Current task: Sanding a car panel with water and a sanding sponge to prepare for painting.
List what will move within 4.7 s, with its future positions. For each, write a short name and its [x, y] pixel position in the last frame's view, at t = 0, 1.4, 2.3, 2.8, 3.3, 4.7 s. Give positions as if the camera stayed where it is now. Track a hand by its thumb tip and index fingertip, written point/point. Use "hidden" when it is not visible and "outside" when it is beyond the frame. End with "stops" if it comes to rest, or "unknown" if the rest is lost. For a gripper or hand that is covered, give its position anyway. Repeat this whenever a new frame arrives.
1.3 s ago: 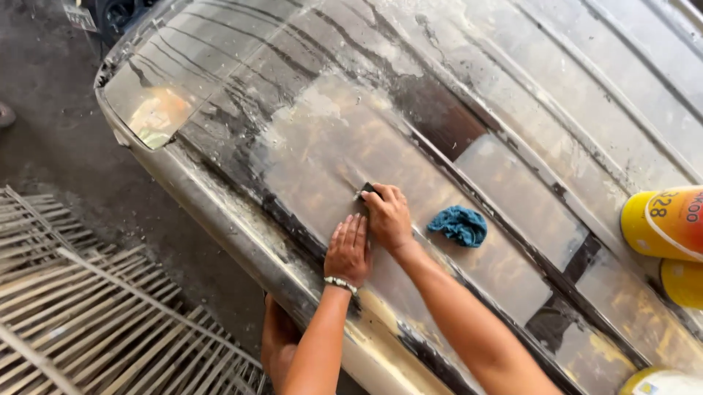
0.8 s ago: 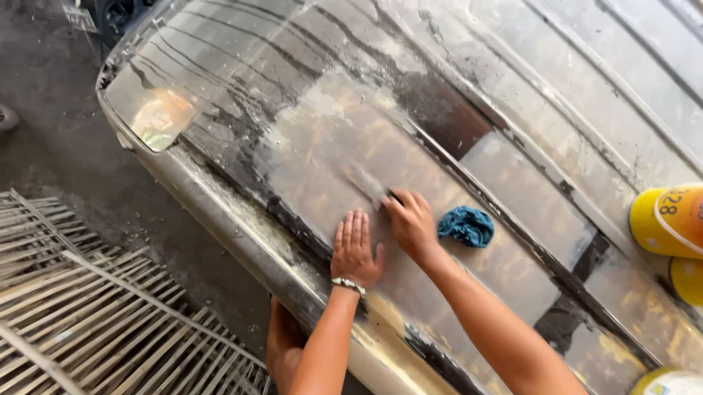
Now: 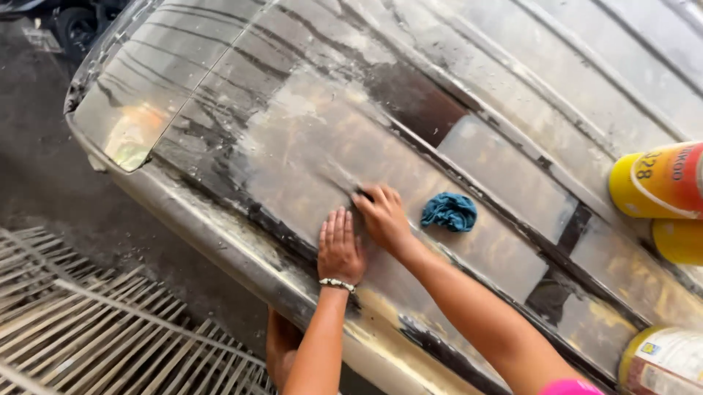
blue cloth: [449, 212] [422, 264] [374, 248] [373, 238] [370, 245] [365, 248]
black sanding sponge: [364, 195] [472, 278] [442, 252] [411, 221] [398, 224] [442, 263]
left hand: [361, 239]/[347, 213] [429, 271]/[433, 246] [385, 248]/[372, 219] [384, 247]/[369, 219] [384, 248]/[367, 221] [377, 250]/[360, 223]
right hand: [366, 213]/[359, 201] [462, 282]/[464, 269] [437, 260]/[432, 247] [413, 243]/[405, 231] [402, 240]/[397, 227] [437, 274]/[433, 262]

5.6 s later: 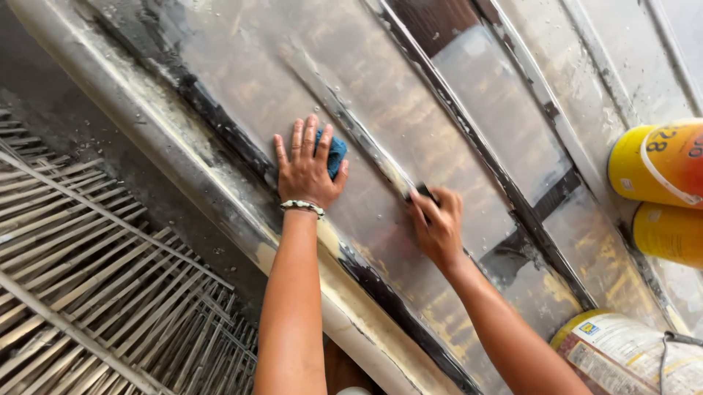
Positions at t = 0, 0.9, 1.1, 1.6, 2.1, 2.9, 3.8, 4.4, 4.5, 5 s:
blue cloth: [330, 153] [335, 153] [339, 149] [335, 156] [333, 147] [322, 150] [326, 147] [324, 148] [331, 145] [397, 202]
black sanding sponge: [423, 195] [395, 192] [369, 149] [361, 149] [359, 142] [320, 101] [329, 110] [394, 194] [433, 245] [479, 270]
left hand: [345, 161]/[329, 123] [347, 161]/[332, 125] [350, 161]/[334, 124] [348, 163]/[332, 126] [345, 157]/[329, 119] [336, 161]/[309, 122] [334, 156]/[310, 121] [335, 157]/[315, 123] [339, 159]/[322, 124] [412, 207]/[394, 176]
right hand: [409, 200]/[408, 188] [381, 183]/[383, 181] [370, 159]/[369, 153] [360, 154]/[360, 148] [360, 155]/[358, 148] [325, 110]/[331, 104] [332, 120]/[336, 113] [385, 191]/[389, 187] [419, 236]/[424, 235] [467, 267]/[469, 263]

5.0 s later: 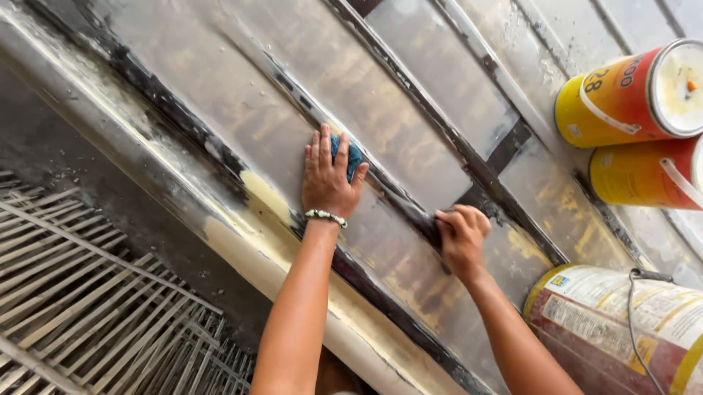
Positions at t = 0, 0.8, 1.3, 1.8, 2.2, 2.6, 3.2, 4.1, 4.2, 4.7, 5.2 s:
blue cloth: [347, 157] [349, 158] [349, 159] [347, 157] [353, 160] [350, 156] [352, 159] [406, 175] [409, 176] [408, 178] [407, 181]
black sanding sponge: [445, 221] [394, 157] [378, 139] [390, 143] [382, 139] [367, 119] [412, 171] [475, 179] [446, 126] [446, 112] [431, 104]
left hand: [363, 160]/[340, 130] [364, 161]/[344, 131] [365, 163]/[346, 133] [364, 164]/[345, 135] [367, 164]/[349, 134] [365, 165]/[350, 132] [364, 164]/[349, 130] [414, 185]/[412, 154] [415, 187]/[414, 155] stops
right hand: [432, 220]/[433, 215] [398, 175]/[393, 165] [382, 159]/[378, 147] [396, 166]/[388, 154] [377, 154]/[373, 146] [368, 139]/[365, 130] [405, 173]/[400, 163] [465, 185]/[473, 174] [442, 143]/[447, 133] [440, 124]/[446, 122] [427, 118]/[430, 111]

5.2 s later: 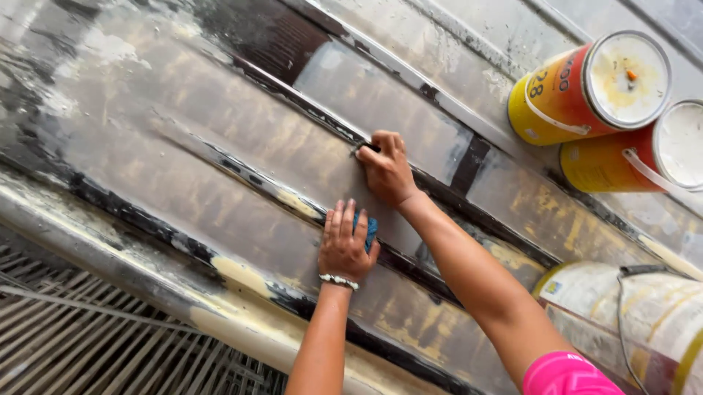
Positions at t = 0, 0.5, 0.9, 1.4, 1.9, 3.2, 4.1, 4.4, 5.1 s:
blue cloth: [364, 229] [365, 231] [365, 231] [361, 227] [357, 225] [360, 227] [364, 221] [349, 225] [343, 228]
black sanding sponge: [369, 149] [373, 152] [356, 139] [359, 138] [382, 154] [418, 231] [387, 218] [436, 246] [430, 250]
left hand: [373, 237]/[363, 208] [376, 239]/[365, 210] [376, 236]/[363, 208] [371, 235]/[361, 207] [368, 234]/[358, 206] [372, 231]/[361, 204] [372, 228]/[358, 200] [362, 229]/[343, 206] [359, 228]/[338, 206]
right hand: [370, 162]/[369, 157] [370, 163]/[373, 158] [358, 152]/[359, 147] [363, 153]/[370, 149] [381, 171]/[387, 169] [419, 229]/[420, 220] [402, 234]/[392, 226] [427, 261]/[425, 252] [432, 261]/[432, 235]

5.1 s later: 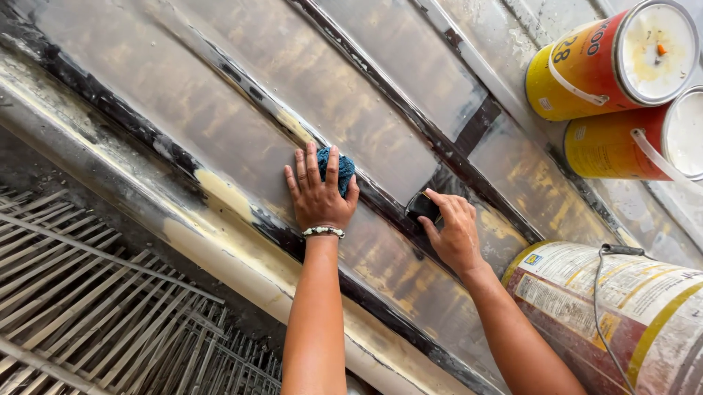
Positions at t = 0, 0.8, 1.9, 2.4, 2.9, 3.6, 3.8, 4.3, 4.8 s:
blue cloth: [336, 170] [336, 168] [323, 165] [322, 172] [381, 202] outside outside [695, 334] [568, 212]
black sanding sponge: [423, 208] [392, 179] [351, 160] [343, 159] [468, 265] hidden hidden hidden hidden
left hand: [352, 174]/[333, 146] [348, 176]/[329, 145] [333, 176]/[316, 148] [331, 175]/[312, 155] [387, 206]/[387, 182] outside [651, 309]/[647, 283] [699, 358]/[668, 325] [615, 258]/[573, 208]
right hand: [423, 220]/[427, 192] [382, 185]/[380, 179] [350, 182]/[343, 173] [343, 180]/[337, 167] [460, 270]/[466, 257] outside outside outside [570, 198]/[578, 182]

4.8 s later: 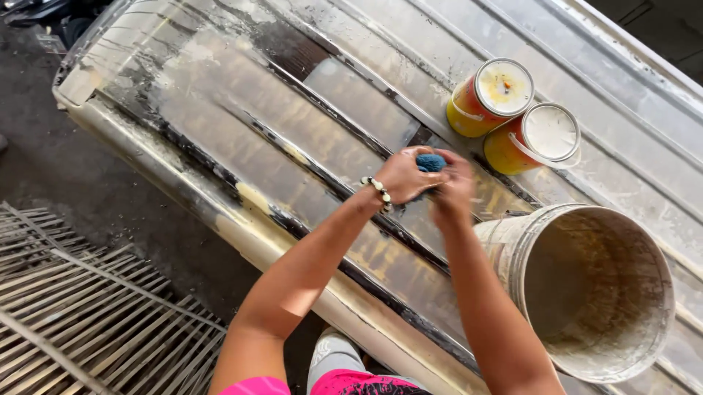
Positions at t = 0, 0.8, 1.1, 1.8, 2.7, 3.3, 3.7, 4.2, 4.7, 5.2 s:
blue cloth: [429, 163] [381, 201] [380, 219] [381, 225] [343, 223] [347, 191] [286, 131] [257, 111] [345, 158] [351, 157]
black sanding sponge: hidden [393, 167] [384, 182] [392, 193] [384, 204] [375, 198] [350, 169] [351, 166] [361, 164] [413, 193]
left hand: [449, 179]/[438, 165] [384, 203]/[376, 179] [385, 229]/[378, 207] [377, 230]/[377, 211] [349, 230]/[339, 208] [349, 197]/[343, 177] [284, 142]/[275, 123] [270, 122]/[257, 106] [351, 167]/[343, 148] [362, 164]/[356, 148]
right hand: [443, 165]/[448, 158] [384, 166]/[389, 153] [380, 188]/[381, 175] [388, 195]/[390, 183] [378, 204]/[377, 191] [371, 204]/[367, 187] [345, 179]/[341, 163] [348, 176]/[342, 160] [356, 174]/[356, 159] [409, 196]/[415, 183]

